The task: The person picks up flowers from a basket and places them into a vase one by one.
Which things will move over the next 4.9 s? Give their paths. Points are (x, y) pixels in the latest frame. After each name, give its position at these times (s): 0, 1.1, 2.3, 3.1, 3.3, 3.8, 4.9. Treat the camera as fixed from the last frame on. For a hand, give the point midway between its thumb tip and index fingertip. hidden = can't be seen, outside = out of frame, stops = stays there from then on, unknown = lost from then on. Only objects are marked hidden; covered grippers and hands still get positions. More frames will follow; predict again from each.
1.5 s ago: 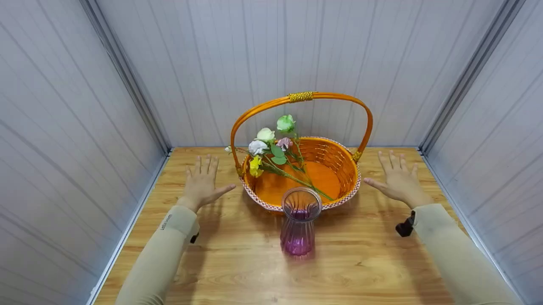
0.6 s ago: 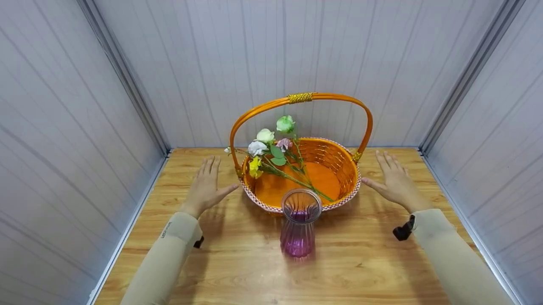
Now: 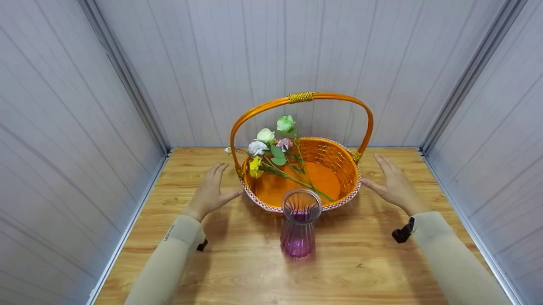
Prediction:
left hand: (232, 176) (248, 180) (280, 201) (290, 217) (291, 221) (290, 229) (291, 231)
right hand: (365, 165) (351, 174) (334, 188) (330, 198) (330, 199) (329, 204) (331, 207)

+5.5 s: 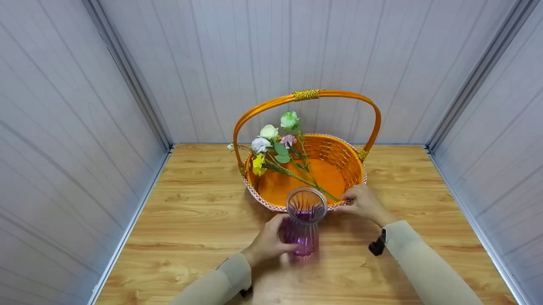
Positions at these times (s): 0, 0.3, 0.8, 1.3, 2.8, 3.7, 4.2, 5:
right hand: (335, 207) (335, 206) (335, 206) (336, 207) (329, 199) (320, 175) (313, 170) (307, 165)

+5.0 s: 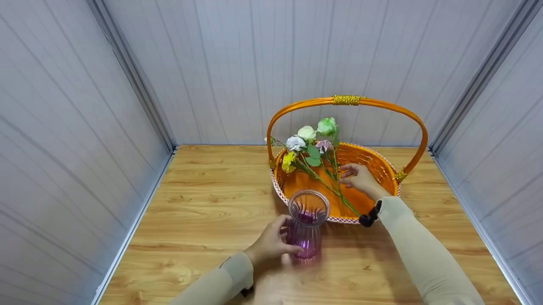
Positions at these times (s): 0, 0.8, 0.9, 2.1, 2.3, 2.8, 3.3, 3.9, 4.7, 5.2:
light green rose: (334, 144) (333, 145) (333, 144) (348, 129) (350, 127) (355, 131) (359, 138) (371, 144) (385, 153) (395, 159)
right hand: (336, 173) (334, 175) (334, 175) (347, 159) (347, 158) (344, 162) (343, 172) (343, 179) (349, 185) (352, 187)

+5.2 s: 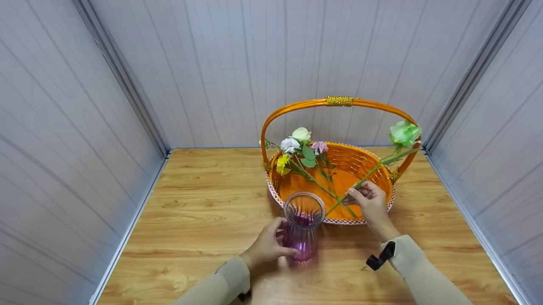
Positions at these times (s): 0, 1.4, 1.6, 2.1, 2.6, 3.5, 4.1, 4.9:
light green rose: (389, 159) (428, 150) (433, 148) (422, 147) (396, 145) (338, 137) (315, 141) (300, 160)
right hand: (347, 188) (373, 171) (375, 169) (363, 172) (346, 180) (315, 182) (303, 186) (297, 193)

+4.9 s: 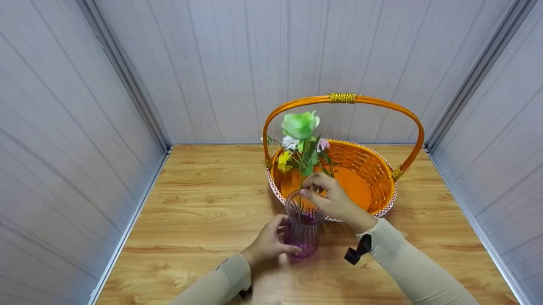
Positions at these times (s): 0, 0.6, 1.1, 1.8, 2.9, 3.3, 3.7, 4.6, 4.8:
light green rose: (302, 157) (291, 172) stops
right hand: (299, 190) (310, 186) (324, 183) (335, 179) (335, 178) (334, 181) stops

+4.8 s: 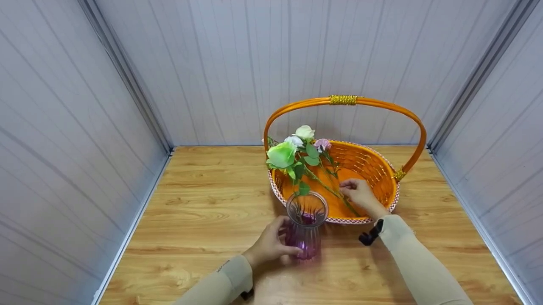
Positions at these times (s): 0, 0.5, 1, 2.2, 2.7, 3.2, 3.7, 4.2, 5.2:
pink carnation: (329, 160) (335, 155) (342, 151) (379, 158) (389, 161) (398, 159) (408, 157) (401, 152) (338, 147)
right hand: (337, 186) (340, 182) (341, 180) (344, 182) (347, 180) (352, 177) (358, 172) (348, 176) (317, 192)

